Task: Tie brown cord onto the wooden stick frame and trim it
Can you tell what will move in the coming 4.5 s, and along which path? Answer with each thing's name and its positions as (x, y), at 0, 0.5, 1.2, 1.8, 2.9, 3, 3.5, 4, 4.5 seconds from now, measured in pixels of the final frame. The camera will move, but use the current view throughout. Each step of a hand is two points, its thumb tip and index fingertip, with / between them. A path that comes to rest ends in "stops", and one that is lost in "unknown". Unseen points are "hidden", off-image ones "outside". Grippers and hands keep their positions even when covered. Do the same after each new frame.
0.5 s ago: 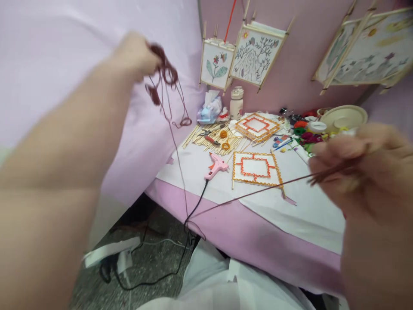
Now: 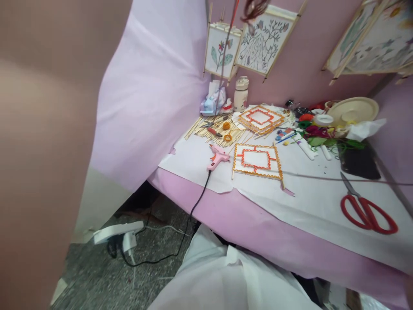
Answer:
pink hot glue gun: (217, 156) (217, 156) (194, 145) stops
tangled bundle of brown cord: (254, 113) (302, 145) (295, 155) (288, 148) (293, 152) stops
bunch of short brown cord pieces: (360, 140) (384, 129) (332, 156) (282, 154) (273, 164) stops

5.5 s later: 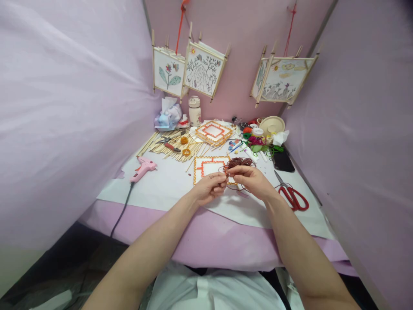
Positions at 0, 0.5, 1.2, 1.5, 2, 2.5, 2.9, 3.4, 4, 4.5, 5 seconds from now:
bunch of short brown cord pieces: (226, 175) (228, 177) (230, 181) (230, 181) (229, 181) (228, 181) (218, 171) (219, 171) (218, 170) (212, 167) (211, 166)
left hand: (228, 178)/(224, 183) (231, 182)/(226, 186) (233, 188)/(233, 191) (234, 189)/(231, 193) (235, 189)/(232, 192) (237, 190)/(235, 193) (225, 174)/(224, 178) (226, 174)/(225, 178) (226, 173)/(225, 176) (220, 170)/(219, 172) (219, 169)/(218, 171)
right hand: (232, 178)/(228, 173) (230, 180)/(229, 180) (232, 180)/(232, 183) (231, 180)/(231, 182) (230, 181)/(231, 183) (228, 180)/(229, 182) (227, 175)/(219, 171) (222, 178)/(221, 182) (225, 178)/(228, 186) (294, 192)/(296, 194) (292, 198)/(296, 204)

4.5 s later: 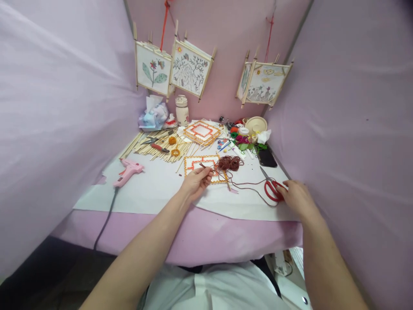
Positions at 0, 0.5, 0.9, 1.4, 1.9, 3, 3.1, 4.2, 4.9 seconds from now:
bunch of short brown cord pieces: (204, 166) (203, 166) (201, 166) (187, 158) (184, 157) (163, 150) (163, 151) (186, 159) (187, 160)
red-handled scissors: (272, 186) (273, 186) (287, 168) (285, 157) (274, 138) (273, 157) (274, 157) (209, 205) (209, 201)
left hand: (212, 169)/(210, 171) (211, 168)/(209, 170) (209, 167)/(208, 169) (193, 157)/(193, 159) (189, 156)/(190, 158) (163, 148)/(163, 151) (164, 149)/(164, 151) (193, 159)/(191, 162) (195, 161)/(194, 164)
right hand: (278, 185)/(279, 188) (276, 191)/(280, 196) (289, 177)/(295, 172) (292, 163)/(293, 160) (268, 145)/(271, 138) (272, 175)/(277, 162) (275, 176)/(278, 162) (209, 195)/(199, 211) (207, 190)/(202, 208)

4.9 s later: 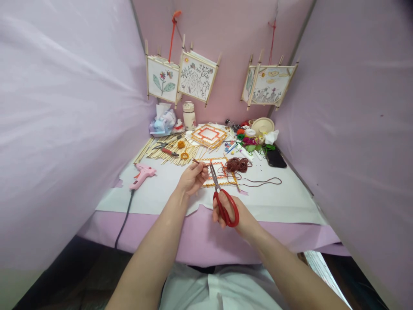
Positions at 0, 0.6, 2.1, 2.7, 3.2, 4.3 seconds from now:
bunch of short brown cord pieces: (197, 162) (197, 161) (204, 164) (221, 181) (226, 183) (227, 188)
red-handled scissors: (221, 200) (226, 200) (294, 190) stops
left hand: (205, 163)/(204, 166) (203, 162)/(202, 164) (214, 168)/(213, 170) (229, 186)/(225, 191) (232, 188)/(230, 193) (230, 193)/(228, 200)
right hand: (218, 190)/(214, 208) (219, 193)/(220, 207) (224, 196)/(223, 200) (232, 179)/(231, 182) (230, 180)/(229, 183) (231, 188)/(221, 182)

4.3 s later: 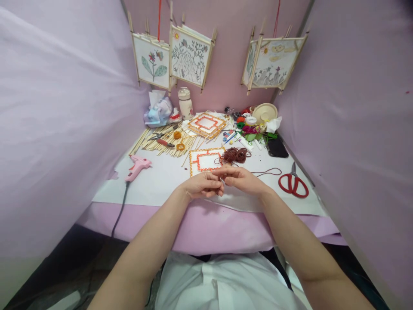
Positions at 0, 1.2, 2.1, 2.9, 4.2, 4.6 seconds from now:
bunch of short brown cord pieces: (220, 180) (222, 179) (222, 182) (223, 173) (213, 162) (206, 159)
left hand: (223, 185)/(222, 192) (225, 187)/(224, 193) (223, 192)/(224, 198) (230, 179)/(229, 182) (222, 165)/(222, 165) (215, 160)/(215, 162)
right hand: (224, 180)/(215, 174) (224, 175)/(223, 176) (223, 184)/(223, 185) (224, 171)/(227, 175) (221, 168)/(222, 173) (230, 170)/(228, 170)

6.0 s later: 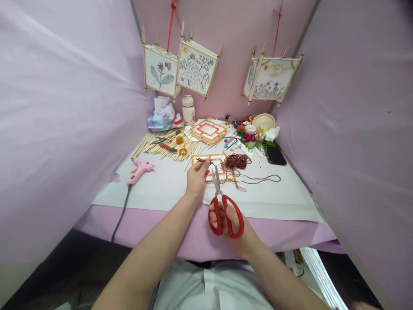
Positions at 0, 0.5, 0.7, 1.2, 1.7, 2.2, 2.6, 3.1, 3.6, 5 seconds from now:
bunch of short brown cord pieces: (202, 160) (204, 161) (205, 162) (205, 162) (200, 159) (206, 160) (208, 161) (216, 167) (221, 170) (221, 172)
red-handled scissors: (223, 206) (221, 199) (221, 199) (221, 199) (282, 179) (291, 188) stops
left hand: (210, 161)/(210, 161) (210, 162)/(212, 160) (211, 162)/(212, 161) (212, 162)/(213, 161) (209, 159)/(210, 161) (213, 162)/(214, 163) (216, 164)/(216, 165) (223, 171)/(223, 173) (226, 175)/(226, 179) (228, 178)/(228, 183)
right hand: (225, 205)/(212, 212) (219, 191)/(211, 205) (218, 191)/(212, 205) (215, 194)/(211, 207) (276, 187)/(282, 185) (260, 188)/(257, 184) (214, 203)/(213, 206) (223, 165)/(223, 161) (223, 168)/(223, 167) (221, 173)/(226, 171)

